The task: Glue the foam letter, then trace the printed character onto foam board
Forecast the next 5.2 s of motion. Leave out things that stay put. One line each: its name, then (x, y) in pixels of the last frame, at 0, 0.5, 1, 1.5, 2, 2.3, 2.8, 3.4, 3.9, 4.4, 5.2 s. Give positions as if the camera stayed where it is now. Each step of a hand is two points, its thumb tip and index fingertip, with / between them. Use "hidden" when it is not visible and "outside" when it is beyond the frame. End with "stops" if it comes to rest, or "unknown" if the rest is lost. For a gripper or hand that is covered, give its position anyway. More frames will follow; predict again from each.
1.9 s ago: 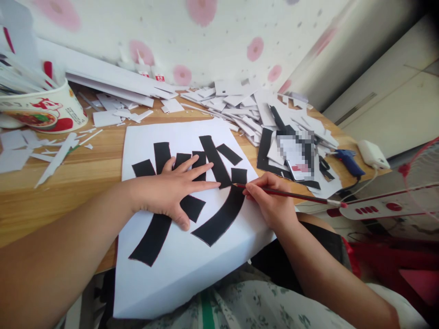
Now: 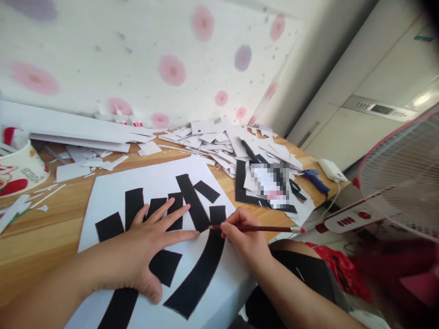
red pencil: (255, 228) (256, 226) (228, 206) (232, 209) (237, 209) (231, 213) (227, 212) (214, 189) (217, 189) (219, 191) (231, 210)
left hand: (150, 299)/(193, 232) (178, 249)/(186, 217) (179, 250)/(187, 217) (178, 248)/(191, 223) (179, 247)/(195, 226) (179, 247)/(195, 227) (179, 247)/(186, 210) (179, 251)/(185, 213) (179, 251)/(183, 214) (179, 249)/(184, 214) (180, 247)/(191, 214)
right hand: (224, 223)/(228, 231) (221, 225)/(229, 231) (202, 216)/(209, 217) (204, 214)/(209, 220) (207, 218)/(214, 225) (208, 222)/(214, 228) (208, 223)/(217, 227) (194, 194)/(198, 197) (195, 196)/(197, 200) (199, 199)/(202, 203) (204, 214)/(207, 221)

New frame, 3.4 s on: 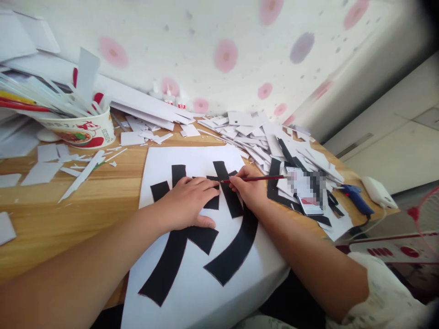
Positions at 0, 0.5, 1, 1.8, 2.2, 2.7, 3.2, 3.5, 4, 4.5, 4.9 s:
red pencil: (252, 179) (256, 180) (257, 182) (270, 202) (275, 210) (275, 210) (264, 190) (255, 179) (255, 185) (256, 187) (259, 191)
right hand: (231, 179)/(236, 182) (232, 181)/(234, 186) (235, 185)/(239, 189) (241, 200)/(244, 206) (244, 207)/(249, 213) (244, 209)/(251, 217) (239, 189)/(247, 194) (230, 177)/(236, 182) (229, 181)/(232, 187) (231, 186)/(233, 190) (232, 190)/(234, 195)

